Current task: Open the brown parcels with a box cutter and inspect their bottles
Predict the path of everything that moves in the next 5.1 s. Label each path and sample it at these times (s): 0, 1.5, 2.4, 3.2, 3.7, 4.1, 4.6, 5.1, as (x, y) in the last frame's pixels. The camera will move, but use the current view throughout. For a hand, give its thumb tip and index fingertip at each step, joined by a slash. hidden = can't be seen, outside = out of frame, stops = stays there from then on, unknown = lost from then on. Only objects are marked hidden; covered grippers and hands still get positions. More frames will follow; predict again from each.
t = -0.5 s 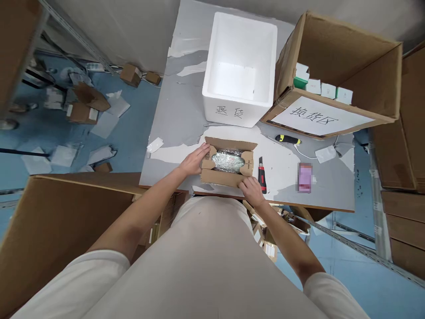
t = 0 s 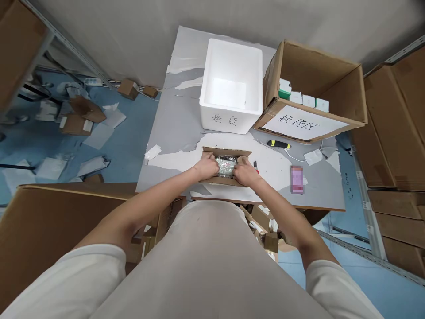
open brown cardboard parcel: (226, 167) (224, 166) (223, 169) (222, 167) (225, 142) (227, 136) stops
green and white bottle carton: (226, 167) (220, 167) (223, 166) (226, 159) (262, 147) (234, 179) (227, 179) (226, 178)
clear bubble wrap: (226, 167) (218, 166) (216, 167) (212, 164) (226, 137) stops
left hand: (215, 173)/(214, 173) (212, 173)/(215, 160) (207, 192)/(211, 172) (204, 184)/(211, 174) (208, 152)/(217, 147) (208, 178)/(210, 154) (225, 191)/(224, 170) (220, 186)/(222, 167)
right hand: (236, 175)/(236, 175) (228, 170)/(223, 168) (237, 174)/(232, 158) (234, 168)/(229, 152) (271, 166)/(271, 141) (242, 191)/(235, 176) (227, 189)/(229, 173) (227, 202)/(225, 203)

